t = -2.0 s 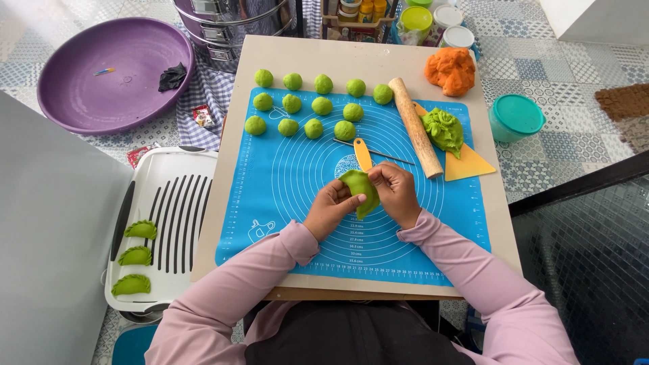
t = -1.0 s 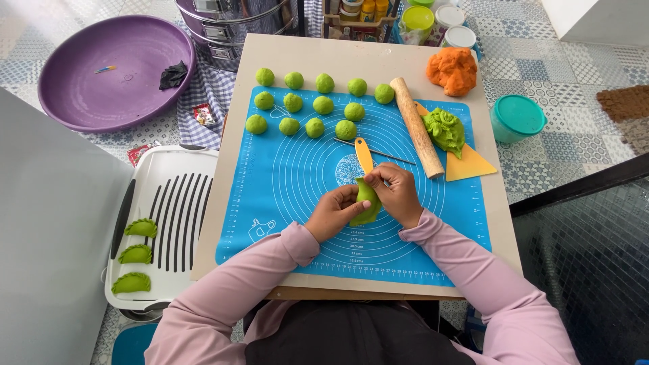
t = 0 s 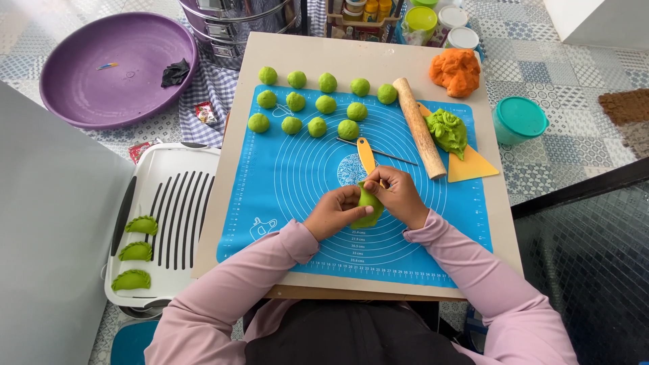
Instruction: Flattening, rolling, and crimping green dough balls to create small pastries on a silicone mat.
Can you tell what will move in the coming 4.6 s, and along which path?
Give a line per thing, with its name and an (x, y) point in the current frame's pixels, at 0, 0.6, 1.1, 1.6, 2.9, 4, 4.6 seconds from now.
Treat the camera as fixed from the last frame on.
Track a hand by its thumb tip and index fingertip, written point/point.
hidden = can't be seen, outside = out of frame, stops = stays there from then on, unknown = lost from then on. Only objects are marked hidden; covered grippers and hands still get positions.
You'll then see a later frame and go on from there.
green crescent pastry: (368, 207) (349, 217) stops
thin metal rod: (378, 152) (378, 152) (374, 149) (319, 214) (327, 218) (317, 216) (322, 219)
yellow plastic spatula with handle: (368, 162) (368, 162) (368, 162) (340, 190) (342, 153) stops
left hand: (374, 211)/(373, 199) (336, 220)/(335, 199) (281, 235)/(291, 221) (287, 230)/(286, 215) (332, 248)/(325, 237) (312, 236)/(309, 237) (326, 242)/(321, 252)
right hand: (361, 182)/(361, 187) (391, 165)/(396, 153) (400, 148)/(406, 155) (345, 179)/(348, 191) (332, 193)/(333, 192) (327, 199)/(329, 192) (326, 201)/(328, 195)

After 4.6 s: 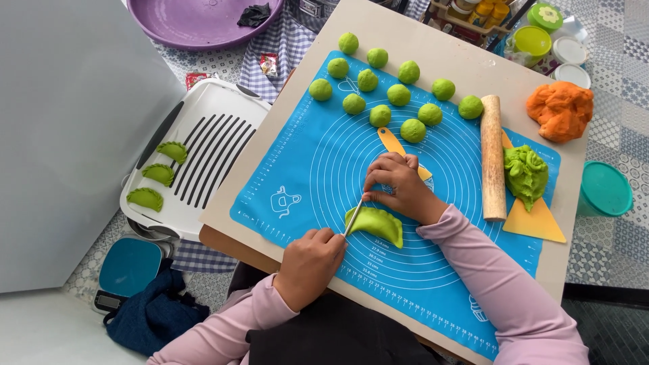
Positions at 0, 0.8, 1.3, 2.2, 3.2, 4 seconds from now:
thin metal rod: (354, 217) (368, 209) (370, 211) (380, 194) (389, 209) (396, 230)
left hand: (345, 241)/(336, 249) (331, 218)/(344, 209) (345, 229)/(348, 211) (375, 229)/(358, 179) (376, 254)/(371, 186) (368, 241)/(407, 203)
right hand: (361, 198)/(366, 193) (393, 202)/(399, 207) (392, 207)/(399, 210) (406, 203)/(408, 202) (419, 223)/(417, 223) (401, 267)/(400, 274)

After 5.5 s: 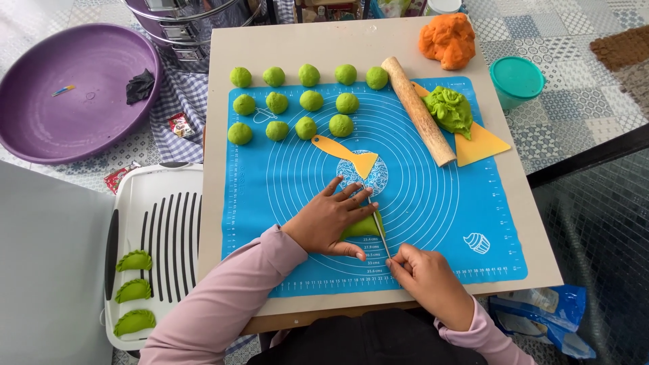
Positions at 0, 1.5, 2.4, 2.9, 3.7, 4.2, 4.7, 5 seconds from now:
green crescent pastry: (362, 226) (362, 226) (359, 200) (372, 167) (371, 228) (364, 219) (360, 215) (361, 214)
thin metal rod: (379, 228) (368, 201) (367, 191) (366, 184) stops
left hand: (361, 261)/(380, 205) (372, 250)/(352, 185) (341, 224)/(330, 170) (328, 241)/(309, 198) (384, 234)/(384, 213) (375, 223)/(375, 207) (371, 219)/(369, 198) (371, 220)/(370, 197)
right hand: (388, 264)/(399, 272) (395, 199)/(396, 203) (360, 198)/(347, 194) (380, 170)/(373, 152) (346, 203)/(357, 212) (355, 183)/(355, 199) stops

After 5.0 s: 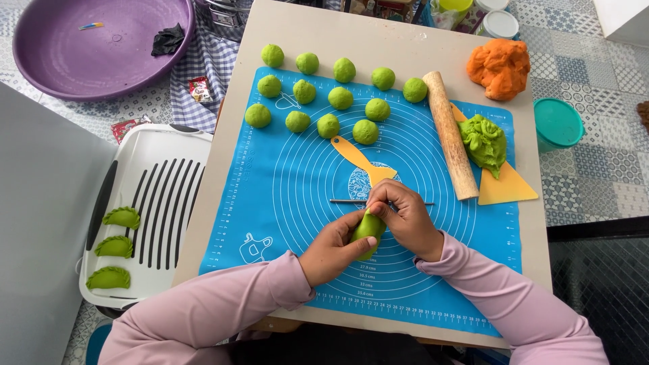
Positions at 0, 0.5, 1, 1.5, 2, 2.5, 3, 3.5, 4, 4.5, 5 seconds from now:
green crescent pastry: (367, 232) (367, 223) (363, 221) (361, 220) (367, 223) (368, 227) (365, 215) (367, 220) (368, 222) (364, 212) (369, 221)
left hand: (375, 241)/(379, 215) (374, 235)/(374, 207) (369, 229)/(367, 199) (370, 235)/(363, 191) (372, 232)/(370, 204) (373, 231)/(372, 208) (370, 229)/(367, 203) (371, 230)/(366, 207) (371, 227)/(366, 207) (371, 228)/(364, 203) (374, 233)/(368, 205)
right hand: (367, 201)/(367, 210) (376, 193)/(363, 196) (372, 202)/(370, 202) (369, 204)/(362, 192) (370, 204)/(368, 200) (370, 198)/(367, 199) (368, 201)/(363, 188) (373, 196)/(370, 200) (371, 194)/(369, 194) (372, 198)/(371, 195) (371, 200)/(370, 200)

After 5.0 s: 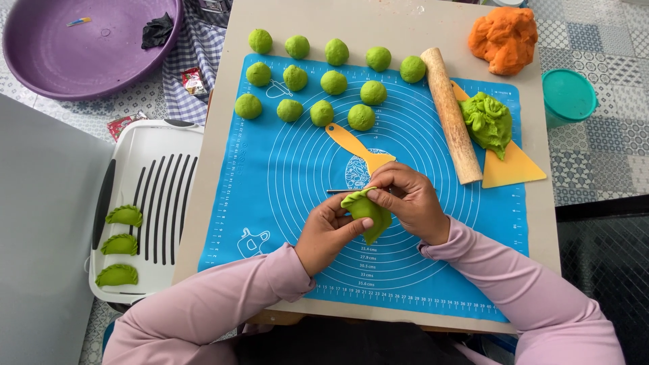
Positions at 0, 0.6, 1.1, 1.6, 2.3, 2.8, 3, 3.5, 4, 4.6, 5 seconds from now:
green crescent pastry: (368, 212) (360, 204) (363, 208) (361, 206) (361, 207) (356, 203) stops
left hand: (373, 224)/(367, 195) (370, 219)/(363, 194) (372, 219)/(365, 194) (372, 219)/(364, 197) (372, 218)/(367, 199) (368, 216)/(363, 193) (365, 213)/(358, 186) (366, 216)/(361, 183) (370, 219)/(365, 194) stops
right hand: (368, 190)/(367, 190) (366, 190)/(361, 184) (368, 188)/(364, 190) (368, 184)/(365, 193) (365, 186)/(364, 193) (366, 184)/(360, 189) (362, 187)/(356, 182) (364, 184)/(362, 189) (371, 181)/(362, 177) (368, 181)/(366, 182) (369, 181)/(369, 187)

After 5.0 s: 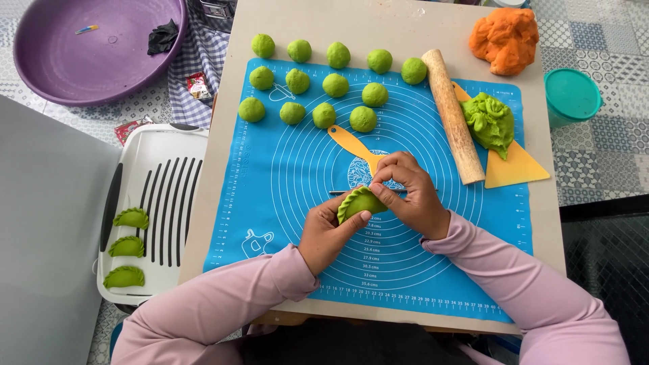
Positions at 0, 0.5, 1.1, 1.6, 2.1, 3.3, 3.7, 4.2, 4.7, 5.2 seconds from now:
left hand: (370, 215)/(366, 194) (365, 217)/(346, 174) (368, 212)/(364, 191) (370, 212)/(365, 190) (366, 211)/(361, 186) (378, 220)/(375, 198) (375, 219)/(371, 196) (370, 215)/(363, 187) (373, 219)/(367, 191) (375, 221)/(369, 193)
right hand: (372, 181)/(372, 187) (368, 185)/(366, 188) (369, 181)/(365, 185) (373, 178)/(367, 172) (373, 179)/(373, 184) (367, 186)/(368, 192) (379, 172)/(370, 187) (369, 178)/(364, 184) (371, 180)/(371, 193) (370, 182)/(371, 188)

